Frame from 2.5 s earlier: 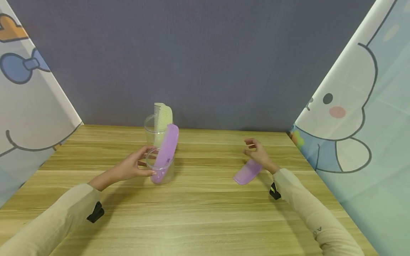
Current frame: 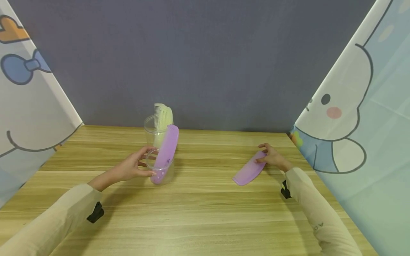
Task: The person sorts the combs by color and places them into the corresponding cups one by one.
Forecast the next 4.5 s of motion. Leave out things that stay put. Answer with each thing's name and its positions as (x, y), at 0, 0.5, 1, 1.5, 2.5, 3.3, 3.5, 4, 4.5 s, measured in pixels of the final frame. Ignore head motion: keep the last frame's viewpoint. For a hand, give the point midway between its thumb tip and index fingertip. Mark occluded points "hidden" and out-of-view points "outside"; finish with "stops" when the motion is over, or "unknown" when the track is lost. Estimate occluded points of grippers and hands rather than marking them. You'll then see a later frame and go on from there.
purple comb: (249, 169) (249, 168) (249, 165) (247, 160) (223, 140) (190, 129) (179, 133) (168, 144) (165, 153)
right hand: (259, 155) (261, 151) (261, 146) (257, 138) (234, 115) (199, 100) (188, 104) (173, 118) (167, 126)

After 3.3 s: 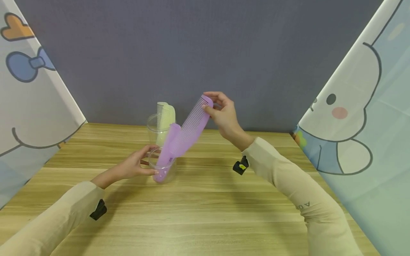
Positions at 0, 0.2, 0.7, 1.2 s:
purple comb: (193, 128) (182, 132) (171, 143) (168, 152)
right hand: (202, 99) (191, 103) (176, 117) (169, 125)

